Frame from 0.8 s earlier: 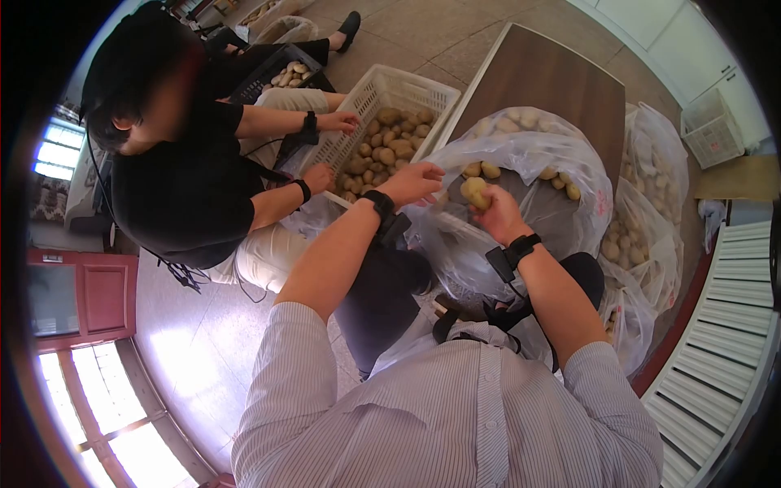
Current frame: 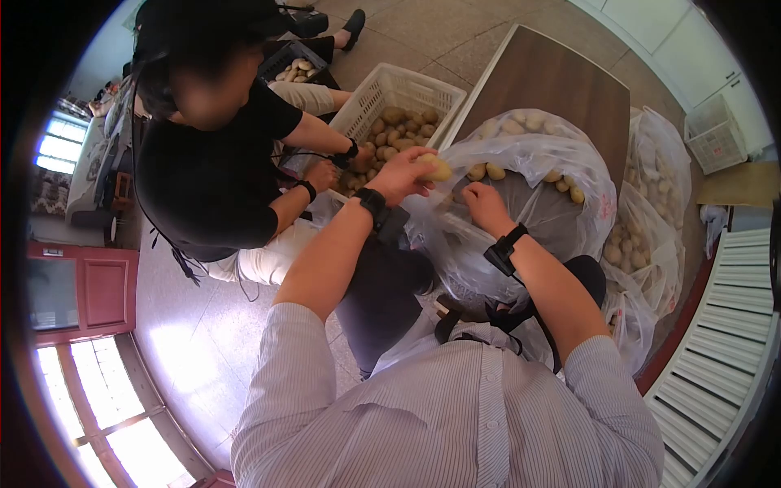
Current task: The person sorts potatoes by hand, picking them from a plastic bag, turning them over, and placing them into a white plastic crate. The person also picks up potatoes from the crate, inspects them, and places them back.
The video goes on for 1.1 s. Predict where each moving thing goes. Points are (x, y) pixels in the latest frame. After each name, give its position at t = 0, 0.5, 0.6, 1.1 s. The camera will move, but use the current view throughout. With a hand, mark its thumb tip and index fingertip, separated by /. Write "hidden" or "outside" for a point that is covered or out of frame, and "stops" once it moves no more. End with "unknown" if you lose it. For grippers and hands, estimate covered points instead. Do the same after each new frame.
pale yellow potato: (434, 168) (394, 168) (388, 170) (379, 179)
left hand: (436, 167)/(439, 159) (391, 157)/(390, 154) (387, 159)/(385, 156) (377, 169)/(373, 163)
right hand: (464, 190)/(464, 195) (456, 202)/(447, 190) (454, 205)/(443, 193) (468, 213)/(457, 200)

